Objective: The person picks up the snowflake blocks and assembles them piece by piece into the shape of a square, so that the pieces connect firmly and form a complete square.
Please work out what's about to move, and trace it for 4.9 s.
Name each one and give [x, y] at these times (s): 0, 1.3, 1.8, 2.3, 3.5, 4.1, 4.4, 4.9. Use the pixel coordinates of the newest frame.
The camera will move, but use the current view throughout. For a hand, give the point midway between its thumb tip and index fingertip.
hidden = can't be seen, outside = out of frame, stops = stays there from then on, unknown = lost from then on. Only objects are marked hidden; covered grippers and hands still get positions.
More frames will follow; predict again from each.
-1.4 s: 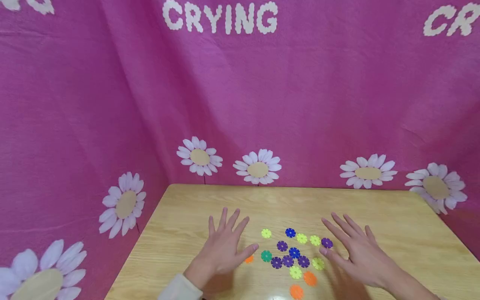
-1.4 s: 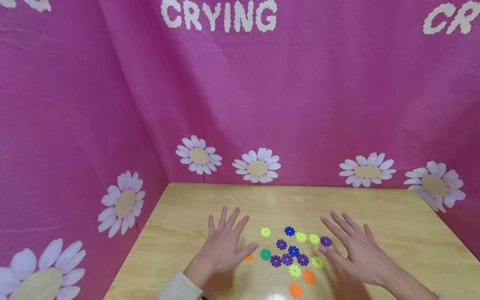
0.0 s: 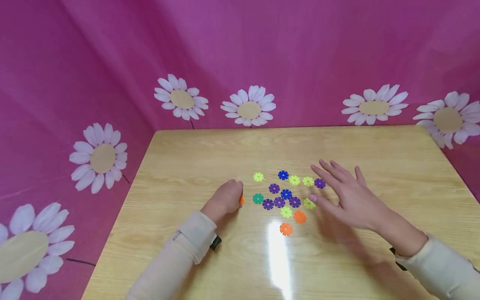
orange snowflake block: [241, 200] [265, 186] [276, 189] stops
yellow snowflake block: [309, 203] [304, 190] [290, 186] [289, 187] hidden hidden hidden hidden
purple snowflake block: [295, 202] [295, 202] [295, 202] [295, 202] [293, 203] [286, 185] stops
left hand: [243, 199] [268, 182] [276, 182] [279, 184] [275, 180] [276, 180] [276, 179] [277, 183]
right hand: [311, 181] [304, 190] [295, 186] [294, 189] [294, 199] [290, 184] [291, 181] [290, 188]

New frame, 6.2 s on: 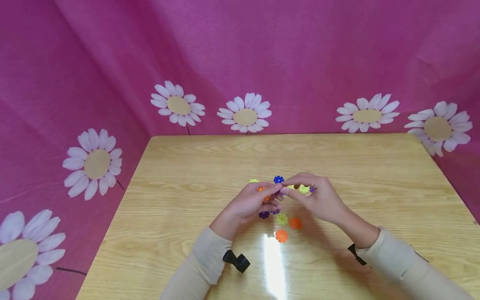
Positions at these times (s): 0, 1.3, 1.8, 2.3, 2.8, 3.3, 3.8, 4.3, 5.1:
purple snowflake block: [313, 189] [299, 182] [284, 193] [283, 199] [283, 199] [283, 197] [277, 194] stops
orange snowflake block: [295, 223] [295, 223] [295, 223] [295, 223] [295, 223] [295, 223] [294, 223] [293, 221] [290, 192]
right hand: [287, 185] [299, 182] [287, 190] [284, 195] [285, 194] [287, 187] [293, 219] [294, 215] [294, 191]

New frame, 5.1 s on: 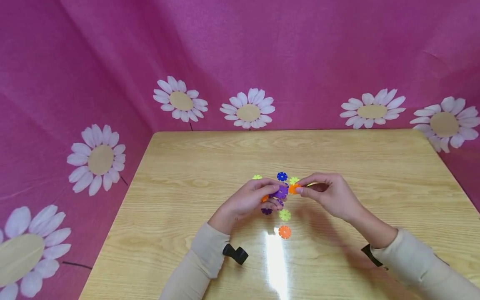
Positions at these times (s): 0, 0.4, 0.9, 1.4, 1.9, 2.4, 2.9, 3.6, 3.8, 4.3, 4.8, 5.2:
orange snowflake block: [265, 198] [265, 199] [266, 201] [261, 206] [258, 206] stops
purple snowflake block: [272, 195] [272, 196] [273, 198] [269, 201] [266, 201] stops
purple snowflake block: [281, 192] [281, 193] [281, 194] [278, 197] [274, 199] stops
orange snowflake block: [294, 189] [292, 191] [290, 192] [287, 193] [284, 193] stops
yellow snowflake block: [307, 186] [307, 186] [307, 186] [307, 186] [307, 186] [306, 185] [305, 185] [304, 186] [299, 181] [295, 187] [291, 189] [290, 192]
right hand: [298, 188] [296, 191] [294, 193] [291, 190] [290, 187] [306, 188] [308, 189] [304, 180] [300, 178] [297, 184] [294, 186] [293, 187]

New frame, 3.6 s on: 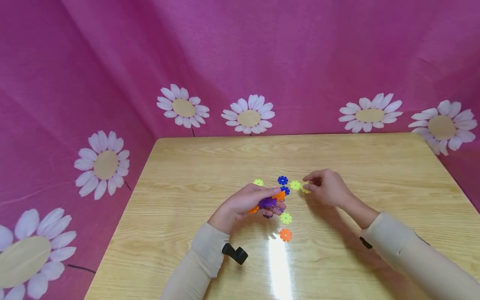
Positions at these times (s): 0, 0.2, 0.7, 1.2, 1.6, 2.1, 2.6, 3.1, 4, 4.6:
orange snowflake block: [253, 209] [255, 209] [257, 209] [257, 209] [257, 210] [256, 211] [257, 210] [259, 210] [253, 218] [254, 219]
orange snowflake block: [280, 197] [281, 194] [283, 195] [283, 196] [281, 198] [282, 200] [282, 200] [282, 195] [269, 197] [268, 196]
yellow snowflake block: [305, 188] [299, 183] [295, 189] [291, 191] [290, 194] [290, 195] [290, 194] [290, 191] [275, 189] [275, 189]
left hand: [283, 193] [284, 192] [286, 192] [286, 194] [287, 195] [286, 198] [288, 195] [288, 192] [279, 185] [277, 185]
right hand: [304, 183] [299, 180] [296, 186] [294, 188] [293, 189] [291, 190] [292, 190] [291, 186] [286, 183] [287, 189]

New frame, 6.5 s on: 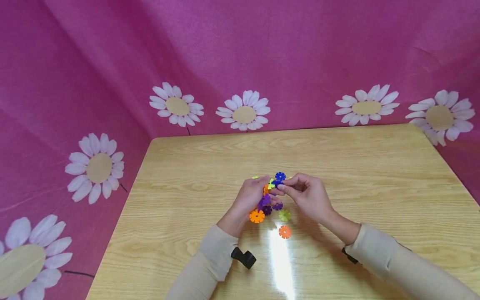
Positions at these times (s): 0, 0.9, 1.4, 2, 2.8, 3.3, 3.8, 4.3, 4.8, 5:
orange snowflake block: [257, 216] [261, 223] [259, 221] [261, 221] [266, 224] [266, 227] [266, 228] [265, 225] stops
purple snowflake block: [260, 207] [261, 214] [260, 212] [261, 212] [265, 215] [266, 217] [266, 217] [264, 216] stops
purple snowflake block: [265, 200] [262, 205] [260, 203] [260, 203] [264, 205] [265, 207] [265, 208] [262, 207] stops
orange snowflake block: [266, 190] [262, 195] [260, 195] [260, 195] [264, 196] [264, 199] [265, 200] [260, 197] stops
yellow snowflake block: [271, 184] [265, 190] [263, 189] [262, 190] [266, 190] [262, 186] [264, 187] [262, 192] stops
blue snowflake block: [277, 183] [272, 187] [271, 186] [269, 185] [274, 185] [274, 187] [274, 190] [269, 187] stops
yellow snowflake block: hidden hidden [293, 180] [290, 180] [283, 182] [283, 185] [281, 187] [276, 184] stops
right hand: [283, 186] [285, 176] [291, 180] [290, 175] [287, 177] [287, 181] [286, 183] [286, 174] [284, 176] [282, 177]

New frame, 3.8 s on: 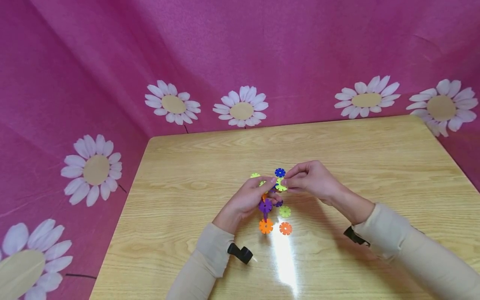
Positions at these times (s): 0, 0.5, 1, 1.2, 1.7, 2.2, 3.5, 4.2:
left hand: [279, 178] [273, 177] stops

